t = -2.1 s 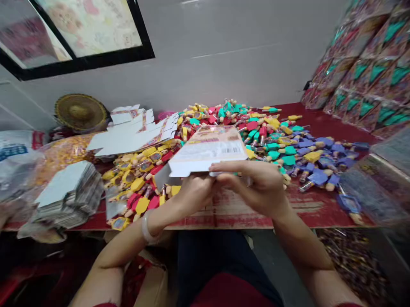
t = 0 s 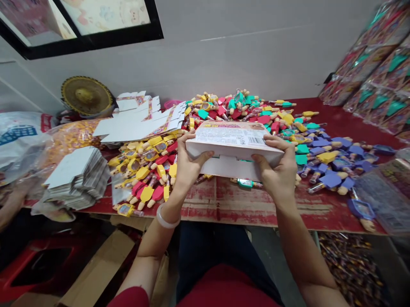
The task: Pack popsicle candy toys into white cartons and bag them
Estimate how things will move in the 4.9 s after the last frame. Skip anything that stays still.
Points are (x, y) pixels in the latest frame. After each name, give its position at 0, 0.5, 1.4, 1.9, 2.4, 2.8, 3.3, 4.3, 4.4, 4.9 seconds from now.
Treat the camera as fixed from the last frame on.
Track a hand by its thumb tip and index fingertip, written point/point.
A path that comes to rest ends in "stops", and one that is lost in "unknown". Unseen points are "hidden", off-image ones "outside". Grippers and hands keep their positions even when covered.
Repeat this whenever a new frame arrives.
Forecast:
white printed display carton: (233, 150) (212, 144) stops
brown and white cardboard insert: (69, 166) (69, 166) (69, 166) (66, 163) (111, 177) (177, 196) (216, 199) (223, 197) (224, 198) (218, 180)
left hand: (224, 149)/(208, 132) (263, 221)/(266, 204) (157, 181)/(158, 177) (100, 173)/(92, 177) unknown
right hand: (267, 153)/(279, 143) (264, 192)/(260, 192) (254, 204)/(255, 198) (268, 211)/(269, 206) (251, 195)/(250, 192) (212, 196)/(213, 186) (226, 197)/(227, 194) (257, 185)/(261, 185) (260, 186)/(259, 192) (248, 181)/(246, 186)

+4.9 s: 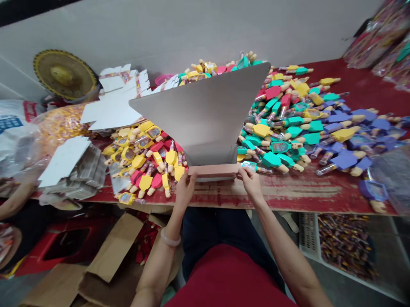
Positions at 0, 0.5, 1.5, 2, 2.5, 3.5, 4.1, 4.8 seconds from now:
brown and white cardboard insert: (214, 172) (216, 175) (222, 173) (230, 173) (228, 171) (218, 173) stops
green popsicle candy toy: (249, 165) (249, 165) (259, 165) (208, 164) (199, 161) hidden (203, 165) (200, 165)
green popsicle candy toy: hidden hidden hidden hidden hidden hidden (251, 152) (209, 180)
left hand: (206, 172)/(206, 174) (208, 165)/(202, 160) (241, 179)/(231, 167) (241, 181)/(238, 170) (244, 180)/(237, 169) (212, 151)/(207, 147) (213, 151)/(206, 146) (209, 154)/(207, 159)
right hand: (249, 168)/(248, 173) (244, 158)/(249, 158) (260, 163)/(269, 157) (213, 162)/(221, 160) (205, 164)/(214, 159) (209, 166)/(210, 156) (263, 155)/(259, 147) (225, 174)/(226, 176)

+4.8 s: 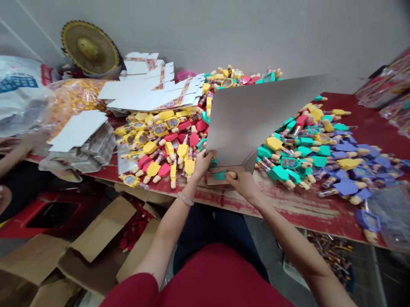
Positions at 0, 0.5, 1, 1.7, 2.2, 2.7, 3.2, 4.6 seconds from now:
white printed display carton: (238, 126) (240, 125) (228, 125) (228, 129) (231, 129) (230, 126) (229, 128) (226, 116)
green popsicle candy toy: (213, 160) (211, 161) (205, 165) (209, 166) (211, 167) (207, 162) (207, 162) hidden
green popsicle candy toy: (221, 176) (211, 170) (213, 170) (213, 170) (213, 170) (212, 167) (212, 168) hidden
green popsicle candy toy: hidden hidden hidden (243, 172) (221, 183) (217, 174) (219, 170) (219, 170)
left hand: (225, 151)/(221, 156) (227, 150)/(225, 155) (221, 152)/(220, 155) (224, 158)/(218, 156) (222, 158)/(219, 157) (227, 162)/(214, 150) (223, 166)/(208, 152) (220, 157)/(213, 151)
right hand: (237, 173)/(236, 176) (219, 165)/(223, 171) (263, 153)/(259, 149) (253, 182)/(252, 178) (233, 192)/(224, 186) (227, 182)/(228, 178) (277, 174)/(273, 170) (228, 158)/(229, 156)

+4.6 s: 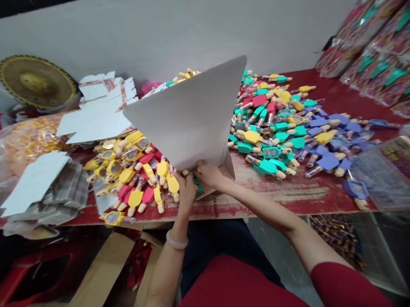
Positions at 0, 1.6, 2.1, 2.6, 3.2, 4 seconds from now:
white printed display carton: (195, 128) (219, 133) (219, 131) (219, 129) (215, 128) (227, 123)
yellow popsicle candy toy: (173, 189) (173, 189) (173, 188) (219, 192) (208, 177) (216, 179)
left hand: (200, 172)/(192, 167) (208, 160)/(202, 152) (162, 198)/(162, 195) (214, 157)/(199, 145) (209, 157)/(203, 149) (210, 158)/(203, 150)
right hand: (209, 171)/(210, 167) (226, 172)/(226, 165) (186, 198)/(189, 182) (237, 191)/(235, 185) (221, 174)/(224, 169) (228, 169)/(234, 155)

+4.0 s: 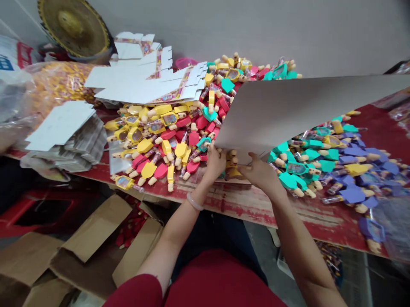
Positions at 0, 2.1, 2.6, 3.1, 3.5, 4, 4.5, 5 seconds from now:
white printed display carton: (259, 119) hidden (56, 153) (149, 119) (161, 126) (164, 122) (159, 117) (162, 122)
brown and white cardboard insert: hidden hidden (149, 203) (195, 183) (195, 191) (189, 192) stops
green popsicle candy toy: hidden hidden (109, 203) (160, 169) hidden hidden hidden hidden
green popsicle candy toy: hidden hidden (114, 214) (162, 179) hidden hidden hidden hidden
green popsicle candy toy: hidden hidden (116, 225) (166, 191) hidden hidden hidden hidden
yellow popsicle candy toy: hidden hidden (127, 196) (172, 167) hidden hidden hidden hidden
yellow popsicle candy toy: (234, 172) hidden (137, 212) (178, 182) (181, 184) hidden hidden hidden
red popsicle candy toy: hidden hidden hidden hidden (245, 188) (203, 180) (194, 173) (184, 166)
red popsicle candy toy: hidden hidden hidden (249, 187) (277, 197) stops
bunch of yellow and red popsicle candy toys: (151, 143) (163, 147) (197, 155) (237, 159) (242, 163) stops
right hand: (250, 166)/(259, 155) (147, 191)/(142, 175) (201, 182)/(196, 176) (254, 168)/(251, 158) (259, 194)/(261, 183) (222, 181)/(220, 176) (192, 167)/(196, 163) (245, 185)/(245, 177)

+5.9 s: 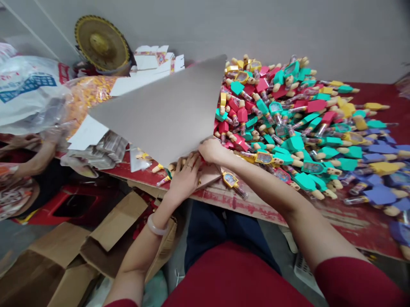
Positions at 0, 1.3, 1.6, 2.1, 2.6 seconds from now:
white printed display carton: (174, 118) (181, 127) (178, 127) (173, 121) (175, 124)
brown and white cardboard insert: (209, 176) (202, 181) (203, 182) (212, 174) (210, 176)
red popsicle candy toy: (204, 155) (212, 158) stops
red popsicle candy toy: hidden (212, 172) (203, 169) stops
red popsicle candy toy: (290, 193) (290, 193) (290, 193) (290, 193) (287, 178)
left hand: (211, 173)/(213, 157) (187, 162)/(181, 162) stops
right hand: (213, 155)/(213, 152) (227, 172)/(224, 170) (222, 170)/(219, 169) (265, 173)/(266, 162) (311, 188)/(305, 179)

